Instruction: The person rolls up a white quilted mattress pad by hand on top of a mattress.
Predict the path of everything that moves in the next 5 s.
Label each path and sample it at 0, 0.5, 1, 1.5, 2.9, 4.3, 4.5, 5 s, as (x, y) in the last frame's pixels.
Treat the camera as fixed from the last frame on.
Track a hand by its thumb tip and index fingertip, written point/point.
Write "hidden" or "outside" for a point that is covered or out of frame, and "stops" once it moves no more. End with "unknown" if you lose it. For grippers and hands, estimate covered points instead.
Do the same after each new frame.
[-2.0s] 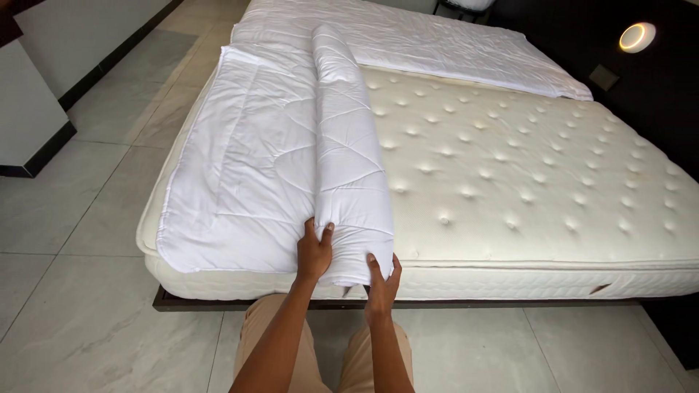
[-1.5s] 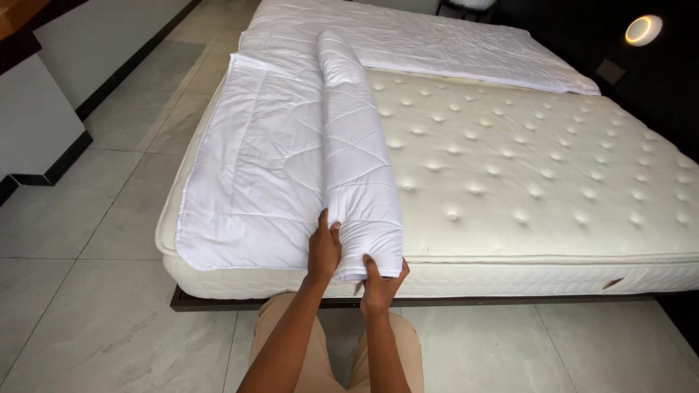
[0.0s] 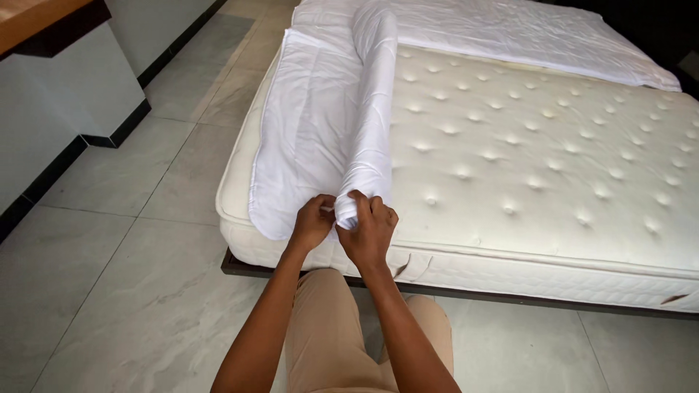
white quilted mattress pad: (349, 120) (351, 115) (352, 118) (344, 122) (325, 115) (330, 114) stops
left hand: (336, 211)/(335, 201) (312, 235)/(328, 220) (307, 242)/(317, 238) (332, 188)/(340, 172) (348, 173)/(344, 153) (342, 181)/(340, 160) stops
right hand: (343, 219)/(351, 194) (346, 224)/(353, 197) (346, 226)/(356, 196) (337, 225)/(340, 199) (322, 207)/(351, 183) (349, 178)/(357, 164) (349, 180)/(357, 169) (352, 168)/(361, 156)

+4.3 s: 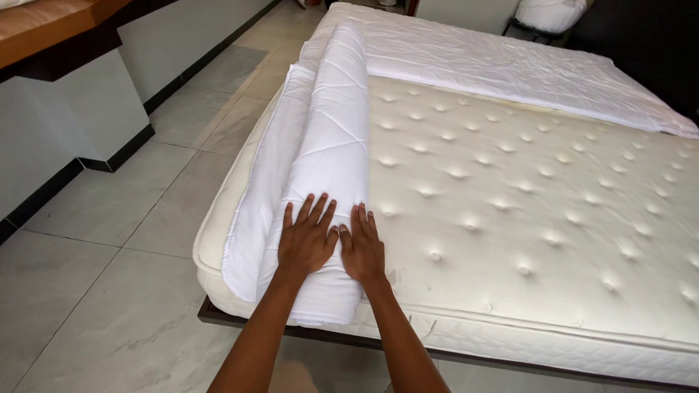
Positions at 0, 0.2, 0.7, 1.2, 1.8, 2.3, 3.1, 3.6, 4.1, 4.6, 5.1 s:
white quilted mattress pad: (325, 155) (330, 154) (330, 153) (328, 154) (333, 127) (328, 97) (337, 92) (370, 107) (360, 96) (353, 104) (349, 115)
left hand: (334, 229)/(335, 204) (336, 227)/(336, 203) (338, 228)/(337, 200) (337, 235)/(334, 203) (334, 237)/(335, 212) (291, 183)/(300, 170) (325, 79)/(317, 95) (366, 121)/(370, 125) (359, 73)/(343, 76) (350, 111)/(337, 98) (317, 199)/(313, 165)
right hand: (343, 226)/(354, 209) (342, 228)/(354, 214) (347, 214)/(359, 200) (339, 211)/(341, 192) (343, 239)/(351, 227) (305, 130)/(336, 128) (313, 100)/(339, 81) (351, 88)/(360, 71) (336, 105)/(349, 95) (338, 122)/(359, 124) (314, 181)/(361, 179)

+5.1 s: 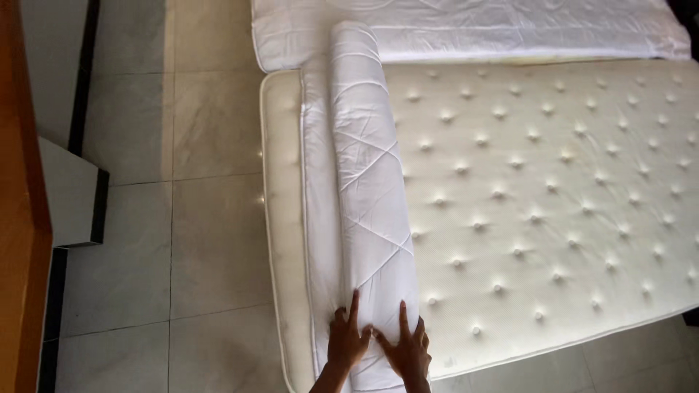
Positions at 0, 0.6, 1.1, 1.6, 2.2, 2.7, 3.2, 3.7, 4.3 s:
white quilted mattress pad: (366, 207) (369, 243) (372, 276) (381, 327) (380, 336) (389, 352) (404, 324) (408, 337) (400, 375)
left hand: (371, 326)/(355, 290) (382, 367)/(366, 329) (373, 365)/(362, 333) (377, 385)/(342, 367) (374, 389)/(351, 366) outside/(360, 373) (376, 384)/(372, 368) outside/(389, 363) outside/(380, 376)
right hand: (373, 331)/(406, 302) (377, 368)/(388, 338) (378, 362)/(385, 335) (390, 390)/(410, 352) outside/(437, 388) outside outside/(485, 391) outside outside

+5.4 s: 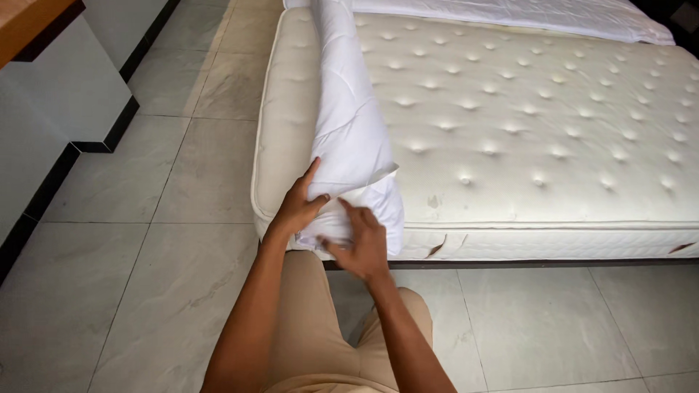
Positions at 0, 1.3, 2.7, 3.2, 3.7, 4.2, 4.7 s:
white quilted mattress pad: (349, 115) (343, 117) (315, 61) (313, 50) (338, 54) (339, 69) (339, 80)
left hand: (328, 197)/(319, 157) (355, 172)/(326, 160) (326, 149)/(313, 146) (306, 30)/(294, 46) (329, 37)/(322, 51) (325, 35)/(319, 50) (330, 71)/(315, 84)
right hand: (322, 241)/(338, 197) (367, 161)/(401, 152) (332, 75)/(360, 91) (322, 50)/(340, 55) (341, 52)/(367, 63) (368, 67)/(368, 94) (348, 60)/(364, 84)

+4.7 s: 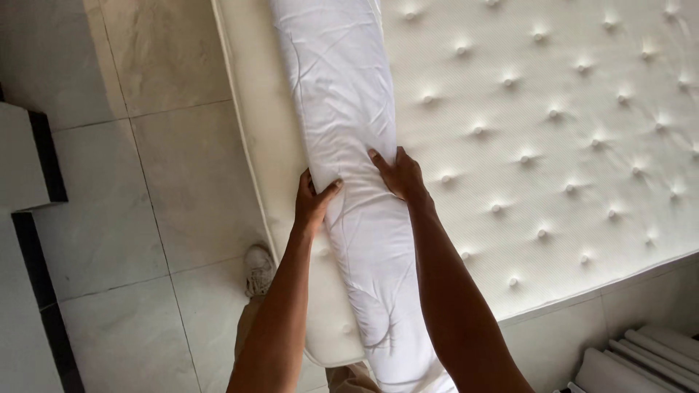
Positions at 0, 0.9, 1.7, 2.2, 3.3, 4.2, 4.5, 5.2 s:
white quilted mattress pad: (358, 175) (374, 222) (377, 240) (402, 329) (403, 336) (406, 347) (405, 344) (385, 291)
left hand: (347, 179)/(320, 166) (397, 352)/(363, 322) (386, 319)/(356, 301) (407, 382)/(364, 350) outside/(380, 374) (384, 364)/(373, 359) (399, 369)/(378, 342) (370, 348)/(357, 329)
right hand: (369, 151)/(388, 159) (404, 338)/(435, 302) (407, 309)/(417, 287) (425, 362)/(455, 323) (431, 370)/(438, 348) outside/(462, 358) outside/(470, 353) (409, 310)/(420, 289)

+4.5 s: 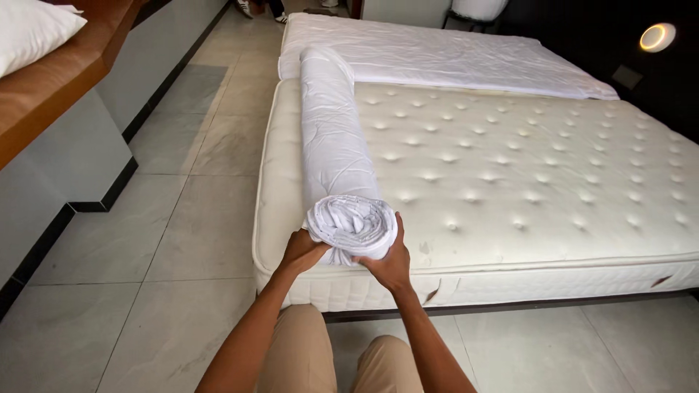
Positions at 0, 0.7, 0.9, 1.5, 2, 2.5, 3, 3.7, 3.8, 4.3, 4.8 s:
white quilted mattress pad: (339, 153) (333, 149) (335, 151) (331, 150) (331, 150) (328, 153) (331, 159) (329, 173) (329, 169) (327, 155) (327, 154)
left hand: (339, 235)/(326, 230) (316, 209)/(310, 209) (318, 208)/(313, 215) (314, 215)/(310, 193) (328, 218)/(327, 201) (328, 249)/(303, 212) (324, 262)/(299, 214) (326, 248)/(302, 218) (328, 228)/(310, 205) (311, 193)/(293, 177) (329, 194)/(309, 179)
right hand: (348, 255)/(400, 212) (354, 196)/(370, 209) (357, 199)/(373, 214) (353, 203)/(370, 225) (324, 251)/(362, 210) (333, 236)/(364, 198) (331, 239)/(363, 204) (340, 230)/(359, 224) (341, 212)/(362, 216) (335, 201)/(357, 185) (332, 182)/(353, 171)

